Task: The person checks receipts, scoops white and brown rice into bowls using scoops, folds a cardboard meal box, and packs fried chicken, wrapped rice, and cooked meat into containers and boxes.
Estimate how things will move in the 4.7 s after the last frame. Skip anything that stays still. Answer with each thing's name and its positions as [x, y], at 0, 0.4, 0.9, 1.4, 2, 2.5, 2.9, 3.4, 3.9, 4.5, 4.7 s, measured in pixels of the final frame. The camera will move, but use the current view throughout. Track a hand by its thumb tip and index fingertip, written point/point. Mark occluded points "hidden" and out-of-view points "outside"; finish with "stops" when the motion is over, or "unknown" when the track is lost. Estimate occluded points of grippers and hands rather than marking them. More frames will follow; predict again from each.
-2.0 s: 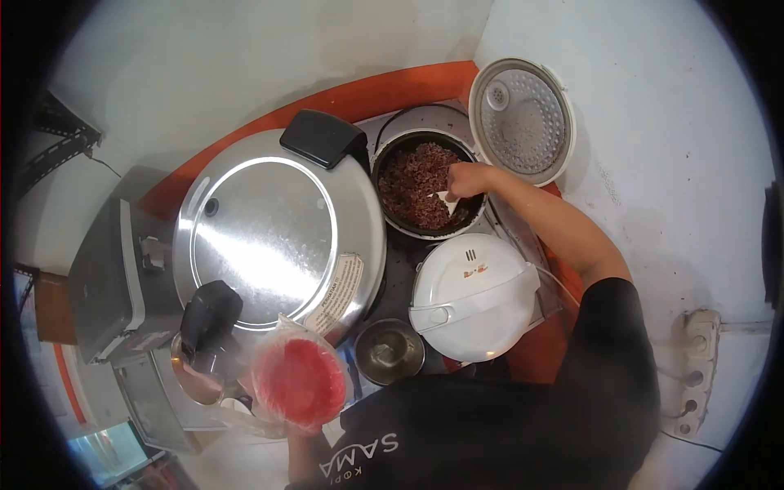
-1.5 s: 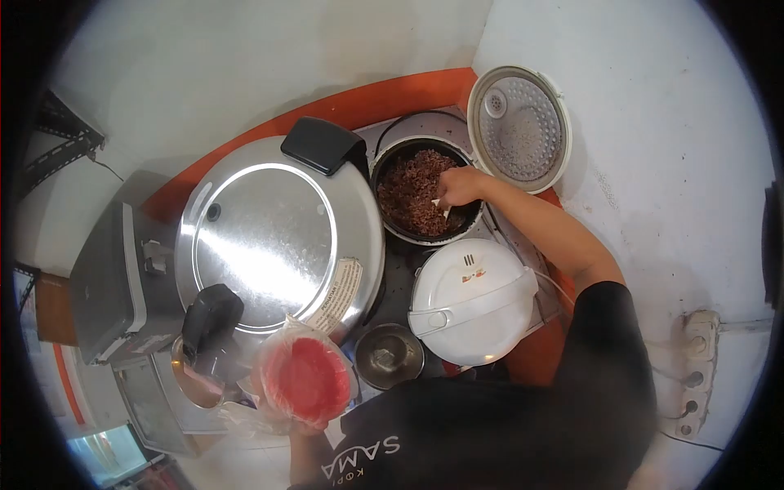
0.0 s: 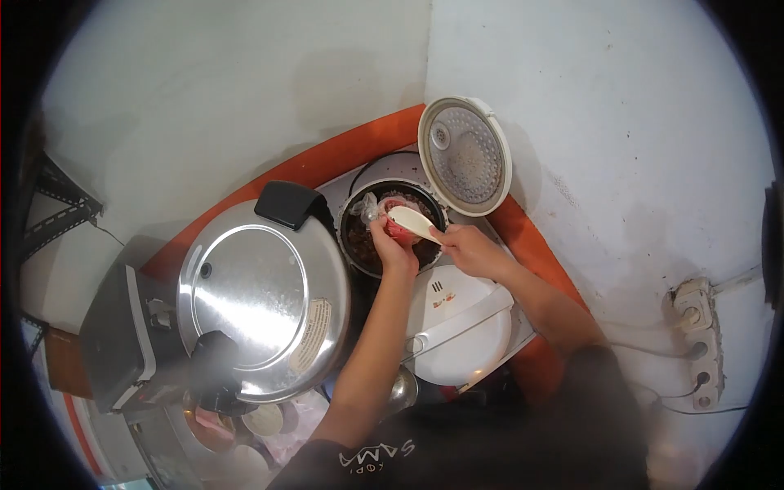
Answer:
white rice paddle: [415, 223] [443, 213] [387, 241] [407, 208] [408, 225] [443, 226] [510, 132] [381, 246] [387, 220] [441, 222] [431, 214]
red plastic-lined cup: [398, 223] [383, 208] [325, 211] [355, 215] [392, 221] [367, 203] [332, 319] [309, 416] [308, 431] [315, 451] [300, 460]
white rice cooker lid: [464, 156] [464, 156] [464, 156] [464, 156] [464, 156] [464, 156] [463, 156] [392, 210] [402, 227] [388, 258] [388, 258]
left hand: [381, 217]/[393, 205] [360, 214]/[365, 195] [304, 230]/[307, 194] [336, 223]/[338, 197] [375, 216]/[387, 206] [344, 210]/[348, 185] [294, 339]/[314, 284] [277, 431]/[286, 391] [276, 444]/[287, 405] [290, 458]/[303, 433] [286, 469]/[287, 447]
right hand: [445, 249]/[429, 231] [469, 234]/[458, 237] [388, 239]/[394, 248] [425, 215]/[431, 228] [429, 261]/[418, 242] [459, 260]/[453, 240] [491, 171]/[506, 152] [418, 263]/[407, 239] [423, 235]/[400, 214] [466, 237]/[454, 224] [451, 226]/[444, 207]

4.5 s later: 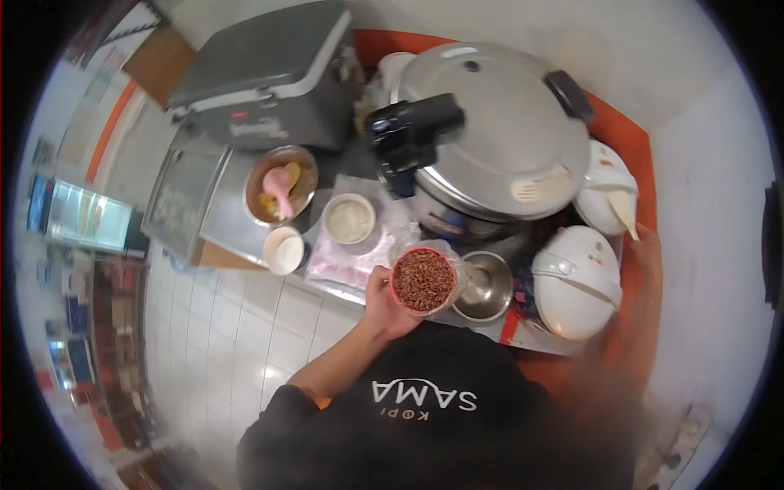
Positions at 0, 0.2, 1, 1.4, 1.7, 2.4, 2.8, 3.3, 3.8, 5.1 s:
white rice paddle: [625, 212] [623, 201] [387, 234] [282, 248] [284, 238] [283, 239] [288, 236] [303, 240] [313, 238] [408, 254]
red plastic-lined cup: [424, 281] [370, 282] [240, 245] [230, 259] [231, 262] [235, 253] [237, 250] [238, 241] [244, 231] [333, 233]
left hand: [389, 269]/[429, 255] [352, 279]/[380, 259] [264, 253]/[252, 242] [233, 265]/[243, 251] [235, 268]/[246, 253] [235, 260]/[248, 246] [235, 256]/[250, 244] [236, 245]/[251, 234] [240, 234]/[256, 224] [334, 180]/[339, 173]
right hand: [631, 237]/[630, 222] [629, 221]/[632, 206] [405, 284]/[405, 263] [297, 255]/[297, 253] [299, 245]/[300, 244] [297, 249]/[297, 247] [302, 252]/[303, 249] [317, 258]/[318, 252] [328, 254]/[329, 251] [397, 281]/[408, 274]

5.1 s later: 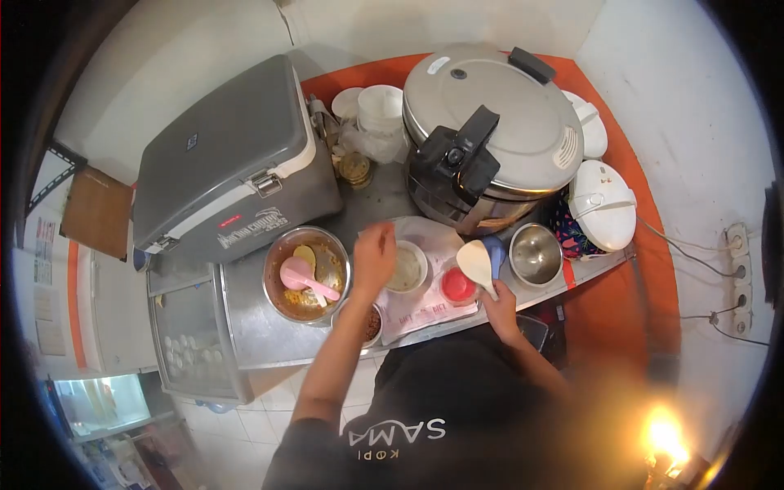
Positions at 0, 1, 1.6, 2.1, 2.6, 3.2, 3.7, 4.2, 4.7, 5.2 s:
white rice paddle: [477, 265] [441, 263] [430, 274] [479, 258] [491, 255] [472, 258] [453, 262] [447, 262] [442, 263] [462, 256]
stack of white divider trays: [381, 108] [431, 293] [447, 319] [464, 311] [473, 308] [467, 310] [455, 311] [452, 314] [461, 310] [463, 307]
round white divider tray: hidden hidden hidden [380, 261] [400, 263] stops
left hand: [390, 235]/[389, 227] [422, 305]/[420, 298] [421, 316]/[429, 312] [381, 288]/[383, 286] [408, 291]/[407, 284] [451, 320]/[451, 322] [436, 321]/[436, 323] [432, 320]/[433, 320] [446, 319]/[444, 327] [382, 341]/[380, 333]
right hand: [483, 291]/[485, 281] [442, 293]/[442, 251] [437, 321]/[436, 285] [467, 307]/[461, 277] [477, 298]/[471, 276] [462, 295]/[458, 275] [445, 298]/[445, 282] [441, 295]/[440, 284] [449, 304]/[439, 279] [467, 293]/[454, 273]

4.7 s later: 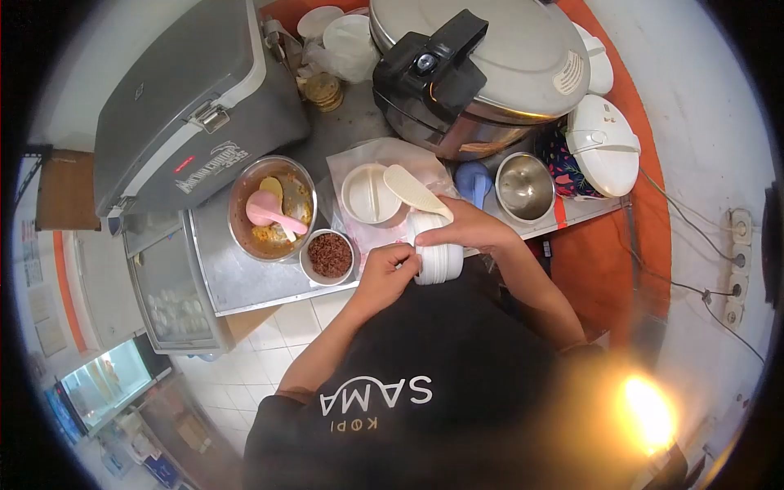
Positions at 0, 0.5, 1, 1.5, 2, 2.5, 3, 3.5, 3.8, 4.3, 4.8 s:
white rice paddle: [414, 192] [440, 185] [451, 187] [491, 172] [518, 218] [512, 210] [564, 177] hidden hidden hidden hidden
stack of white divider trays: [436, 247] [439, 244] [440, 242] [367, 183] [338, 16] [351, 19] [344, 29] stops
left hand: [418, 259]/[416, 266] [350, 281]/[346, 272] [349, 285]/[341, 270] [366, 228]/[350, 208] [333, 45]/[341, 36] [331, 30]/[343, 24] [317, 86]/[333, 66] [268, 189]/[273, 164] [137, 261]/[123, 234] unknown
right hand: [421, 242]/[411, 210] [443, 229]/[430, 204] [453, 227]/[434, 201] [468, 206]/[455, 188] [493, 244]/[486, 233] [488, 241]/[482, 233] [550, 215]/[560, 201] [616, 177]/[623, 166] [641, 170]/[644, 162] unknown

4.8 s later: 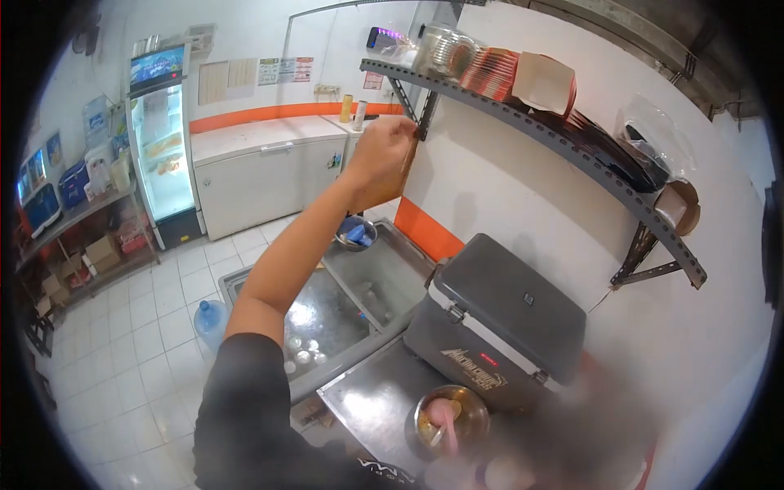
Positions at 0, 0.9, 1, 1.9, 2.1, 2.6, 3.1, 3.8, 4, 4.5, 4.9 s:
blue and white paper bowl: [453, 479] [453, 479] [453, 479] [453, 479] [453, 479] [453, 479] [453, 479] [452, 481] [443, 476] [439, 471] outside
blue and white paper bowl: [491, 473] [491, 473] [491, 473] [491, 473] [491, 473] [491, 473] [491, 473] [493, 471] [501, 472] outside hidden
round white divider tray: [500, 472] [500, 472] [500, 472] [500, 472] [500, 472] [500, 472] [500, 472] [501, 472] [507, 473] outside hidden
round white divider tray: [456, 477] [456, 477] [456, 477] [456, 477] [456, 477] [456, 477] [456, 477] [455, 481] [446, 476] [442, 471] outside
orange and white cardboard meal box: hidden [474, 43] [474, 43] [525, 53] [539, 36] [573, 5] [454, 450] [395, 471] [390, 476] [377, 438] outside

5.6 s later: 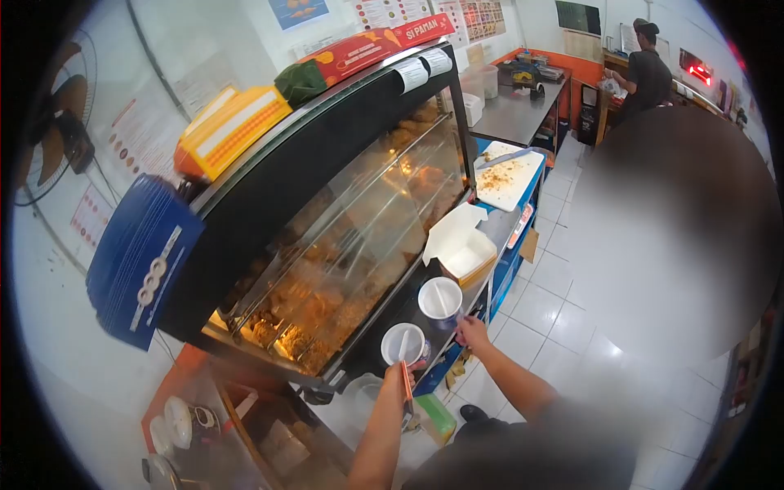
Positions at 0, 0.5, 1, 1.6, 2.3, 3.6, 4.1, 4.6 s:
orange and white cardboard meal box: [423, 402] [393, 422] hidden hidden hidden hidden outside [350, 382]
paper-wrapped rice ball: hidden hidden hidden hidden hidden outside [529, 439] [468, 268]
left hand: [404, 362]/[414, 361] [368, 375]/[382, 376] unknown
right hand: [459, 321]/[458, 322] [452, 338]/[449, 332] [277, 475]/[272, 473] unknown

